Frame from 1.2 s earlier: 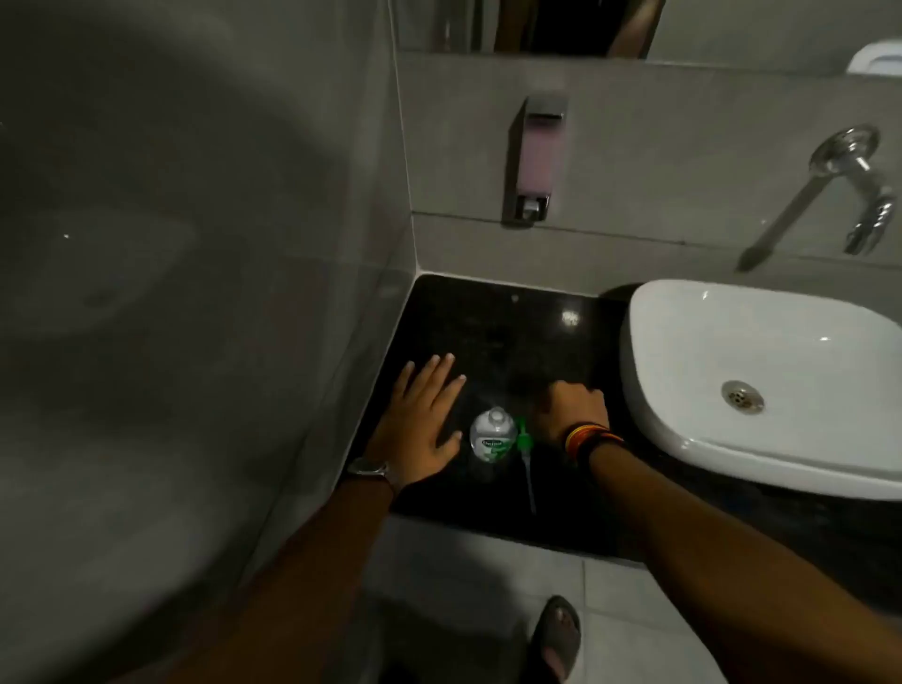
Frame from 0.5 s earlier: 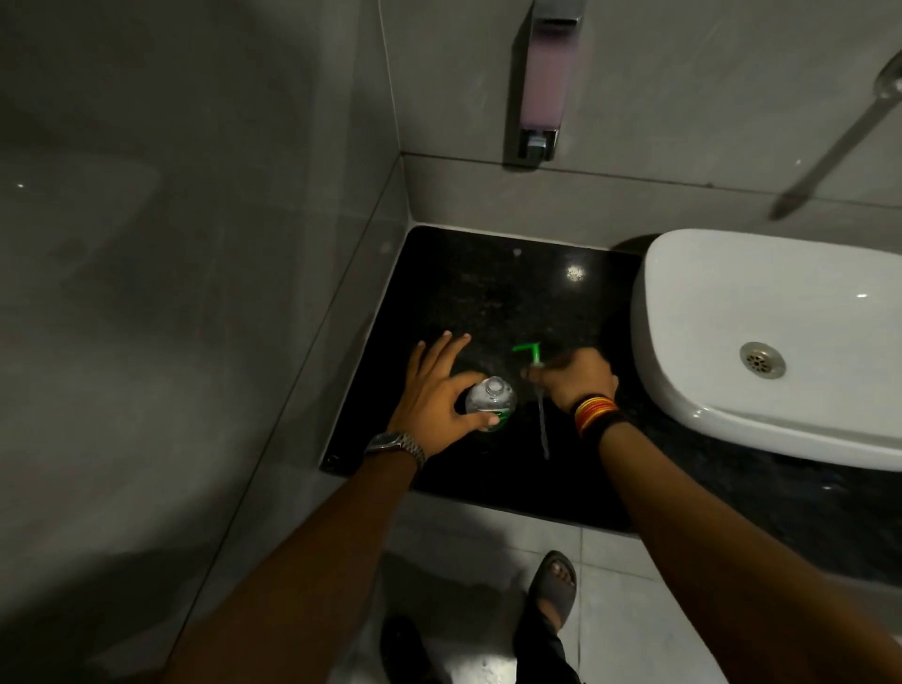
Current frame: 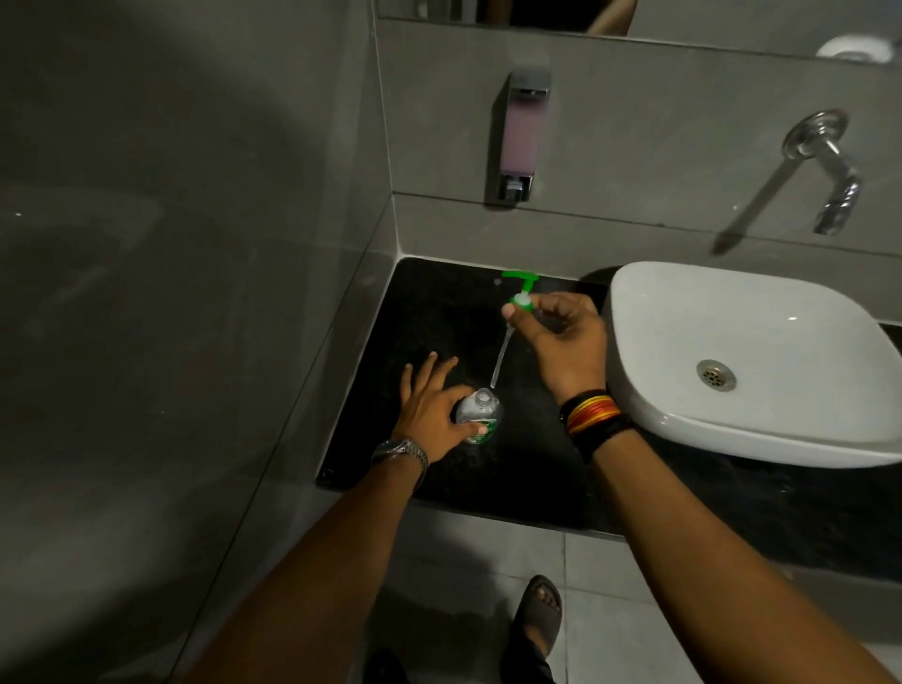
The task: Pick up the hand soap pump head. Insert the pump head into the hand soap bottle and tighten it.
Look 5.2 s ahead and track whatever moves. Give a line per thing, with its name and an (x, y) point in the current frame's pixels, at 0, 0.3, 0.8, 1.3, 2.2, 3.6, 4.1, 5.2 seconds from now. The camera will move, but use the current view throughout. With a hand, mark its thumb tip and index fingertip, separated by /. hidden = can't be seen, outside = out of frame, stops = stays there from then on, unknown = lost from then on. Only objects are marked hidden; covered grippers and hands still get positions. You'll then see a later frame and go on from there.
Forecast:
green soap pump head with tube: (523, 298) (493, 334) (486, 391) stops
right hand: (508, 311)/(520, 301) (483, 351)/(492, 338) (474, 408)/(492, 390) (469, 405)/(491, 383) (475, 400)/(491, 387) (476, 404)/(491, 383) (471, 400)/(487, 392) (468, 404)/(485, 390)

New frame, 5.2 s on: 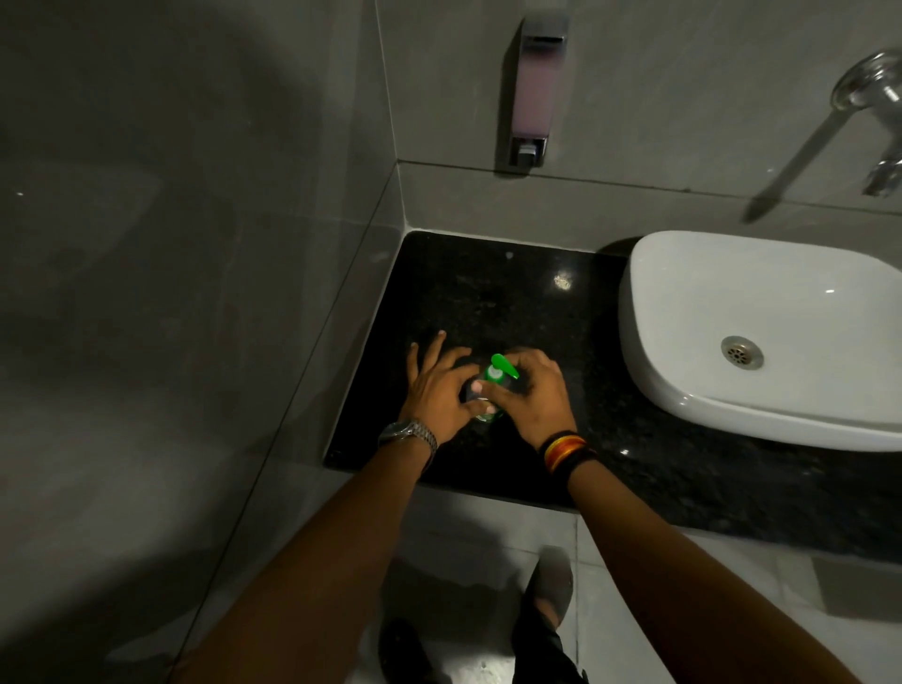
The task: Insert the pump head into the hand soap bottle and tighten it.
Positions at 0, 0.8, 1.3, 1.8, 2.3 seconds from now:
right hand: (476, 385)/(494, 370) (482, 393)/(492, 367) (502, 368)/(508, 381) (497, 360)/(506, 378) (480, 360)/(498, 381)

